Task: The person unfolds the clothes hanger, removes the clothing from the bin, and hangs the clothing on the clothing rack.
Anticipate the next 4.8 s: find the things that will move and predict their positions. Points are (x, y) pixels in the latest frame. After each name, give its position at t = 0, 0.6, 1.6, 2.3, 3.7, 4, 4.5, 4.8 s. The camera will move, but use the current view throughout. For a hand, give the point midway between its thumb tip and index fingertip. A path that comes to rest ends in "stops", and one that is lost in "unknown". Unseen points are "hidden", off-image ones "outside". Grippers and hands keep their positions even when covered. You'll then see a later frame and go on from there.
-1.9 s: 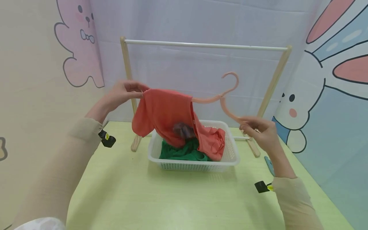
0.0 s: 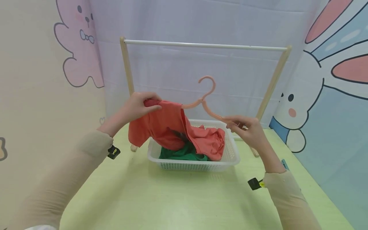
coral red T-shirt: (174, 129) (175, 131) (174, 134) (176, 134) (182, 132) (182, 132) (184, 131) (188, 130)
peach plastic hanger: (202, 100) (198, 100) (186, 102) (185, 103) (173, 104) (174, 105) (183, 105) (190, 102)
left hand: (161, 106) (169, 108) (161, 112) (160, 114) (151, 117) (150, 119) (159, 115) (165, 112)
right hand: (226, 123) (225, 120) (195, 155) (205, 147) (237, 130) (238, 128) (232, 119) (227, 110)

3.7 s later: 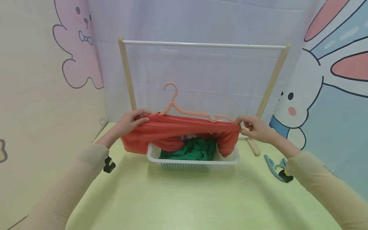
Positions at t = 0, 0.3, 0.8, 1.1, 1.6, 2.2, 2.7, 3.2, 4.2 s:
coral red T-shirt: (181, 132) (181, 132) (183, 131) (186, 130) (187, 130) (186, 129) (188, 130) (190, 129) (194, 125)
peach plastic hanger: (172, 103) (173, 105) (181, 104) (189, 102) (187, 96) (183, 94) (189, 93) (194, 91) (201, 86)
left hand: (150, 118) (149, 119) (158, 116) (164, 112) (161, 107) (159, 108) (164, 106) (168, 104) (160, 100)
right hand: (236, 129) (237, 127) (231, 118) (225, 109) (220, 108) (227, 103) (216, 105) (219, 104) (233, 101)

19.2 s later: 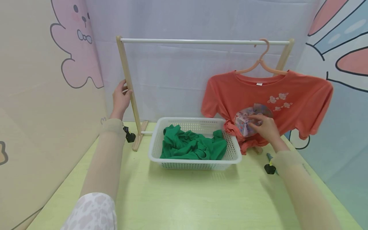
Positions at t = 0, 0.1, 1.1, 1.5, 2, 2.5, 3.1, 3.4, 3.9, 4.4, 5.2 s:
right hand: (247, 121) (242, 123) (236, 123) (250, 110) (251, 114) (241, 128) (237, 131) (237, 131) (246, 135) (255, 145) (280, 157)

